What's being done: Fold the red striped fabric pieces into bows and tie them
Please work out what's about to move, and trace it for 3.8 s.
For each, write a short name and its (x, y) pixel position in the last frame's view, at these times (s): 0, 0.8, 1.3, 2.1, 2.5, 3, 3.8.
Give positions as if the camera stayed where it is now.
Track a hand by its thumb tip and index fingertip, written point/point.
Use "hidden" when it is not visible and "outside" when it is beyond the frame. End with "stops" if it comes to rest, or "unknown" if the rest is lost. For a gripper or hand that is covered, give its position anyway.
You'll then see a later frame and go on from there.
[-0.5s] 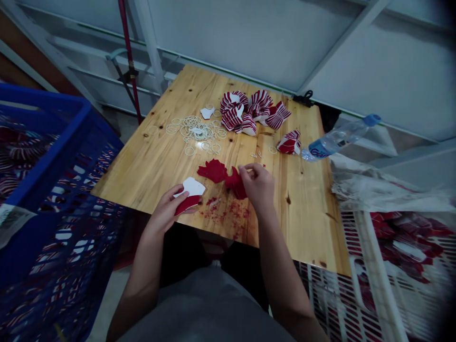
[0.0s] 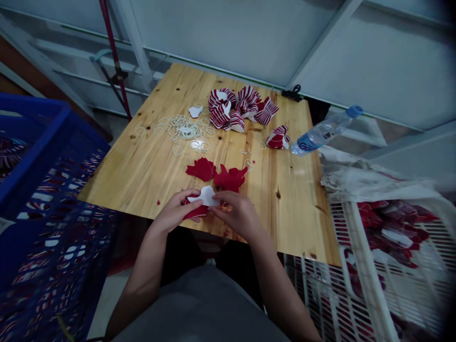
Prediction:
red and white fabric pieces: (200, 202) (193, 191) (170, 190) (174, 185) (168, 186) (203, 169) hidden
stack of red fabric pieces: (202, 169) (202, 169) (202, 169) (202, 169) (202, 169) (208, 168) (211, 167)
pile of red fabric pieces: (230, 178) (230, 178) (230, 178) (230, 178) (230, 178) (231, 181) (234, 188)
left hand: (203, 201)/(202, 195) (190, 195)/(190, 180) (172, 186)/(174, 180) (175, 182)/(170, 178) (170, 183)/(165, 179) (200, 165)/(198, 165) (216, 180)/(209, 168)
right hand: (210, 208)/(209, 200) (212, 185)/(214, 185) (199, 182)/(206, 183) (208, 172)/(211, 174) (192, 180)/(189, 179) (236, 180)/(241, 179) (212, 177)/(216, 165)

